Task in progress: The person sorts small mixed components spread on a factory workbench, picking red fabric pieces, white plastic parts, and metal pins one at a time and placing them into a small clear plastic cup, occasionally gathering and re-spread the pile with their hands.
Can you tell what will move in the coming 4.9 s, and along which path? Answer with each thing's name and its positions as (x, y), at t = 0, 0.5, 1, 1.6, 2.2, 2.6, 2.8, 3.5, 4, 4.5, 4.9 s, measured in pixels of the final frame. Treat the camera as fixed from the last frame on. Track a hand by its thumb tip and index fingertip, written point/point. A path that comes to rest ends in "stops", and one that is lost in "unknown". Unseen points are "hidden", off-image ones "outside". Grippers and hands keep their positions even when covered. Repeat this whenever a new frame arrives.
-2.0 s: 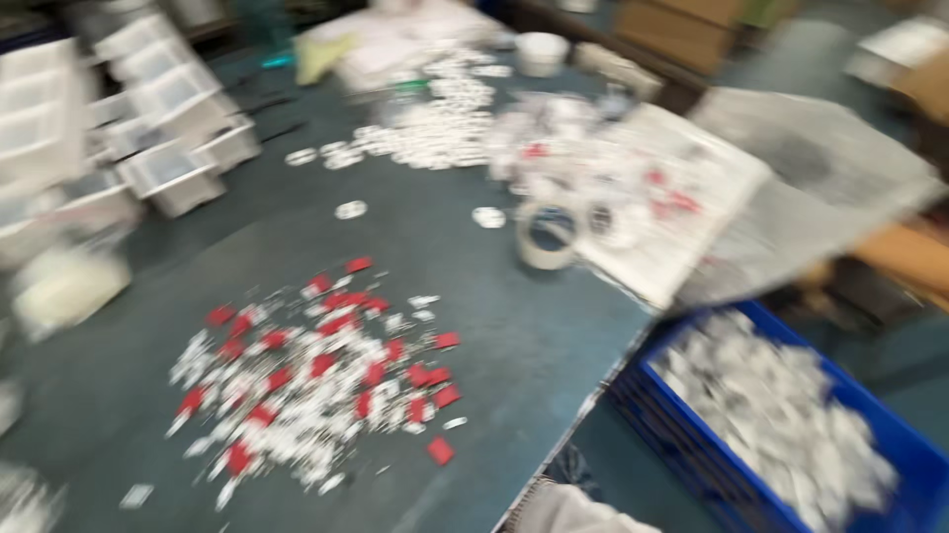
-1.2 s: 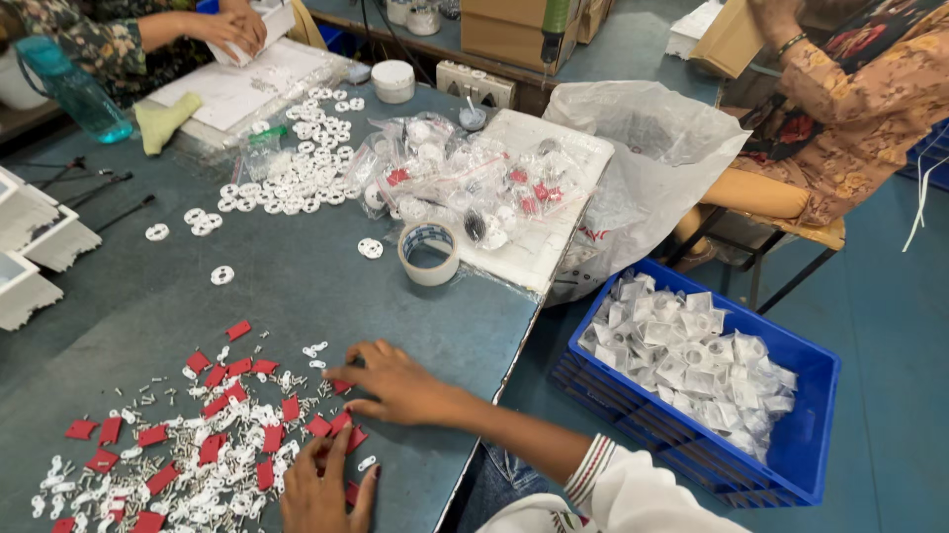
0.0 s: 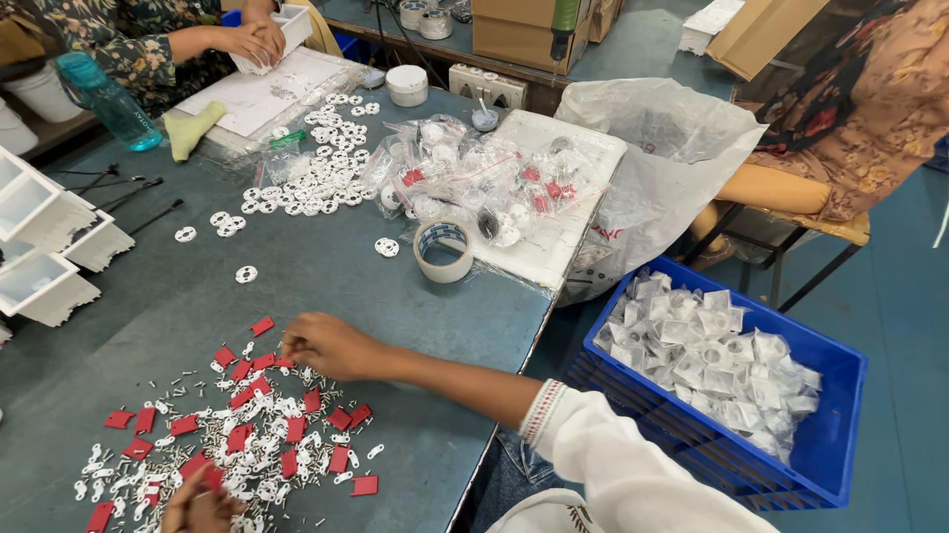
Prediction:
bunch of small red pieces: (202, 472) (194, 480) (184, 491) hidden hidden (99, 438) (90, 435) hidden hidden hidden hidden
left hand: (211, 469)/(204, 460) (165, 443)/(172, 446) (150, 499)/(164, 501) (201, 413)/(200, 411) (224, 374)/(213, 375) (51, 444)/(72, 448) (33, 424)/(53, 416) (151, 393)/(140, 404) (96, 387)/(102, 401) (126, 394)/(95, 413) (135, 393)/(96, 412)
right hand: (297, 360)/(292, 355) (259, 404)/(240, 403) (281, 342)/(277, 344) (286, 346)/(278, 343) (280, 367)/(276, 351) (277, 360)/(269, 343) (272, 360)/(273, 346) (251, 354)/(232, 345) (255, 363)/(254, 354) (242, 328)/(225, 317) (235, 351)/(226, 332)

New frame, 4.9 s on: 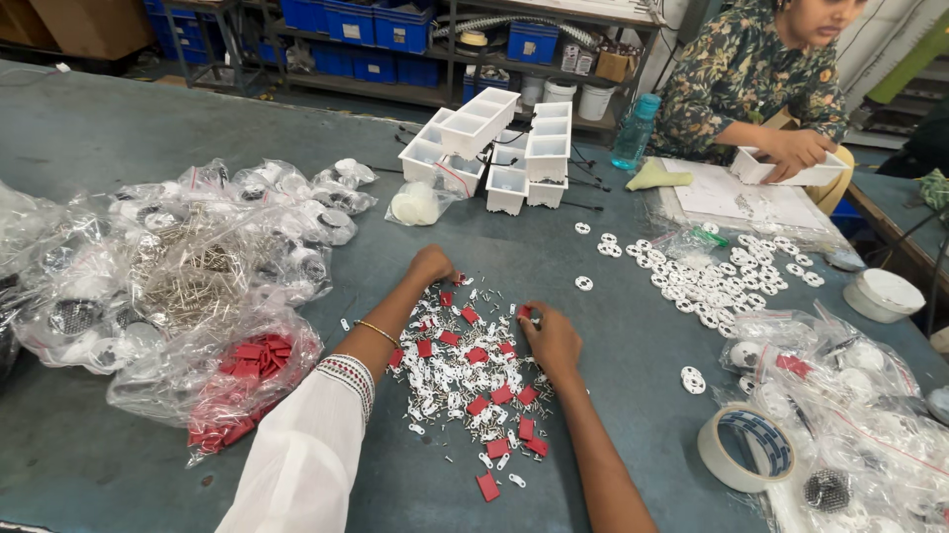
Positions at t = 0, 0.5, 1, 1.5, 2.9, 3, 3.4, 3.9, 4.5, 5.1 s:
bunch of small red pieces: hidden (439, 269) hidden hidden hidden (479, 347) (478, 344) (437, 341) (413, 366) (439, 349)
left hand: (462, 279)/(443, 267) (448, 256)/(452, 262) (469, 313)/(479, 310) (468, 311)/(467, 308) (478, 357)/(480, 346) (475, 356)/(483, 345) (470, 354)/(475, 342) (447, 328)/(441, 340) (429, 351)/(422, 364) (445, 337)/(464, 327)
right hand: (521, 319)/(529, 304) (591, 309)/(589, 300) (562, 322)/(563, 321) (550, 365)/(539, 346) (524, 328)/(523, 320) (520, 328)/(515, 322) (523, 386)/(518, 373) (515, 399)/(521, 386) (504, 409)/(509, 396) (498, 316)/(487, 319)

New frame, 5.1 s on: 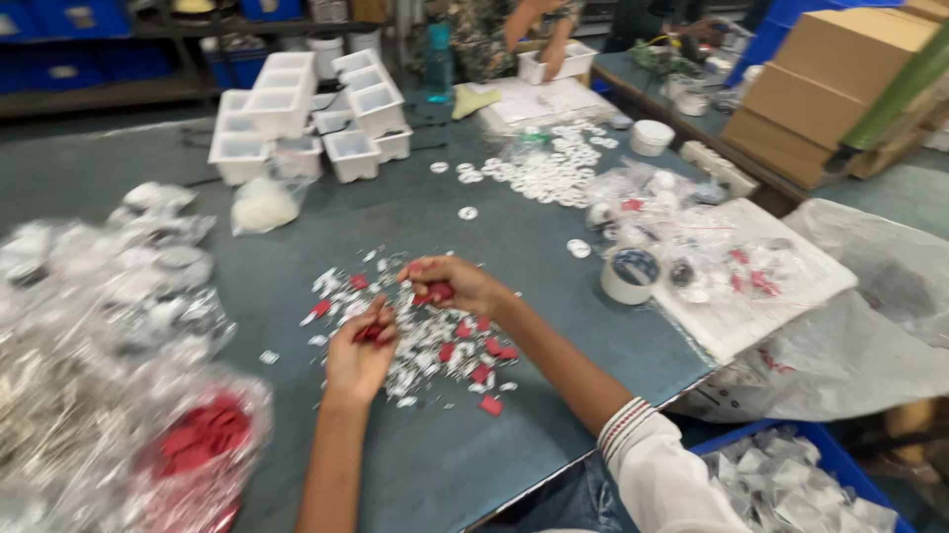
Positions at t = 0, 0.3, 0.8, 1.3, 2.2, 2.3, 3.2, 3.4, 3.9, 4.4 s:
bunch of small red pieces: (371, 330) (363, 316) (367, 315) (369, 322) (367, 330) (361, 330) (324, 330) (326, 330) (330, 326) hidden
left hand: (372, 316)/(383, 299) (344, 305)/(362, 274) (340, 308)/(357, 265) (352, 322)/(353, 286) (337, 322)/(346, 303) (333, 321)/(343, 303) (295, 319)/(310, 321) (297, 318)/(312, 320) (303, 309)/(318, 314) (369, 337)/(348, 331)
right hand: (414, 271)/(404, 279) (400, 256)/(383, 266) (387, 279)/(375, 293) (380, 301)/(375, 304) (354, 291)/(318, 305) (348, 282)/(315, 297) (348, 256)/(353, 253) (364, 243)/(375, 244) (368, 277)/(386, 274) (404, 289)/(396, 289)

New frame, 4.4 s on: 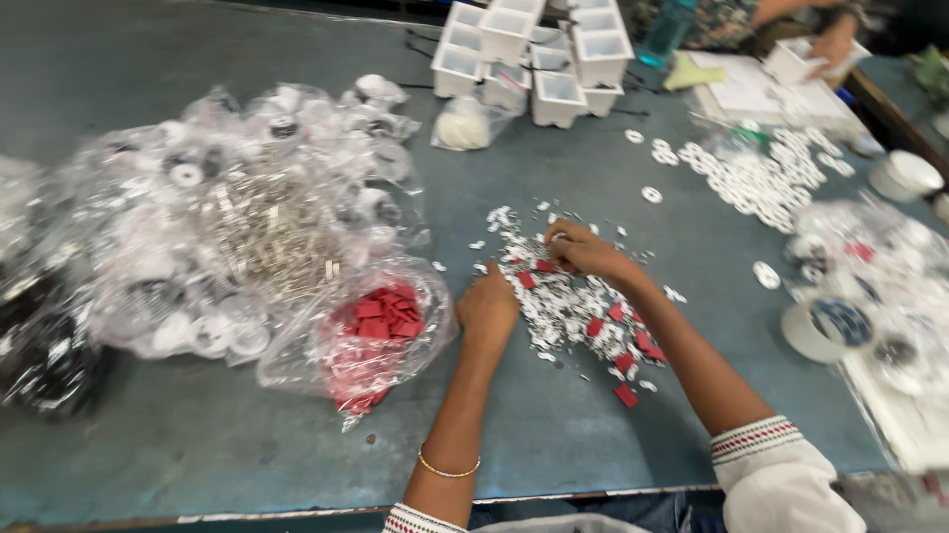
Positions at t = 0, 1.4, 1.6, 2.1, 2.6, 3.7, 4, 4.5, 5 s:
left hand: (508, 284)/(491, 271) (475, 251)/(480, 261) (463, 249)/(469, 258) (478, 285)/(472, 280) (482, 301)/(469, 288) (471, 249)/(477, 243) stops
right hand: (556, 252)/(549, 249) (525, 274)/(509, 266) (513, 296)/(502, 273) (535, 261)/(540, 270) (520, 276)/(512, 260) (502, 270)/(501, 250) (492, 268)/(495, 257) (502, 269)/(499, 257) (558, 207)/(554, 199)

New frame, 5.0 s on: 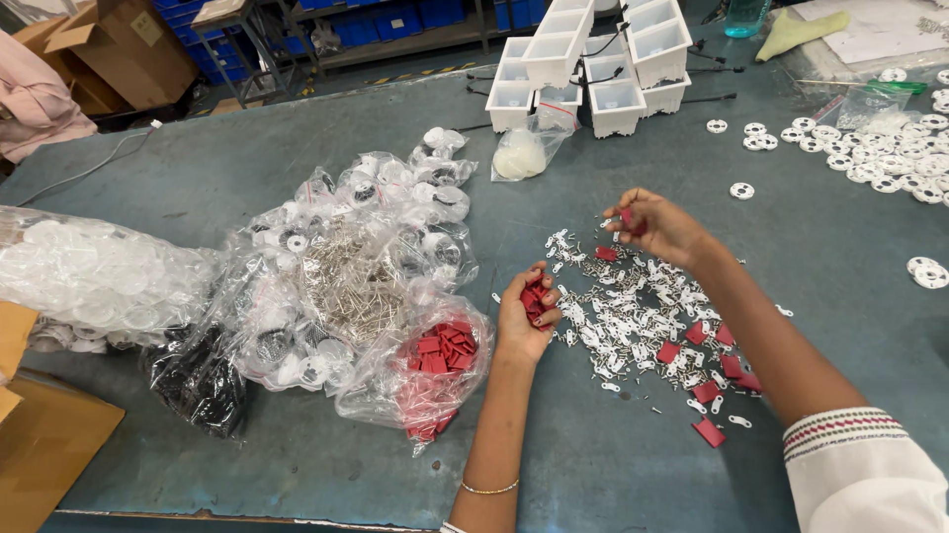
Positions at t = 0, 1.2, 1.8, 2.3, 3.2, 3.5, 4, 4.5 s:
bunch of small red pieces: (535, 301) (545, 292) (486, 331) (458, 318) hidden hidden hidden hidden
small bunch of red pieces: hidden hidden hidden hidden (731, 357) (731, 357) (725, 349) (760, 368)
left hand: (534, 273)/(540, 266) (527, 282)/(542, 268) (483, 289)/(491, 311) (468, 304)/(466, 313) (681, 362)/(667, 346) (663, 331)/(653, 338) (675, 316)/(666, 313) (681, 323)/(670, 317)
right hand: (633, 216)/(627, 208) (556, 222)/(546, 253) (564, 229)/(576, 206) (444, 312)/(438, 255) (726, 342)/(730, 325) (778, 307)/(763, 316) (713, 348)/(728, 346) (744, 378)/(749, 363)

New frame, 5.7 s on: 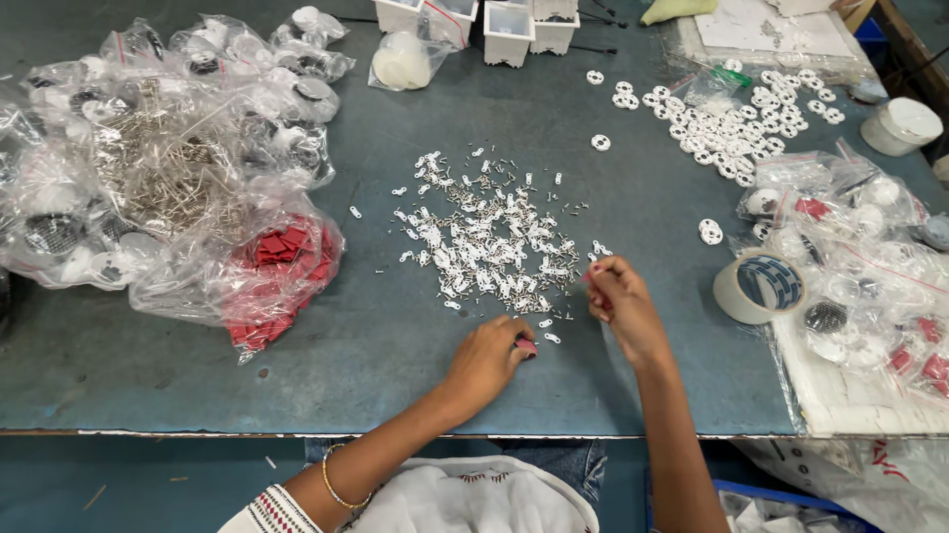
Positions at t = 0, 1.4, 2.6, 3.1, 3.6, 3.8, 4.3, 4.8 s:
small bunch of red pieces: (599, 289) (474, 292) (400, 314) (316, 233) hidden hidden hidden hidden
left hand: (532, 352)/(529, 338) (453, 286)/(476, 279) (392, 273)/(399, 291) (308, 208)/(295, 225) (416, 300)/(417, 270) (458, 264)/(415, 219) (457, 236)/(406, 192) (453, 202)/(406, 167)
right hand: (595, 269)/(593, 271) (492, 279)/(479, 272) (434, 302)/(427, 278) (594, 488)/(541, 431) unknown

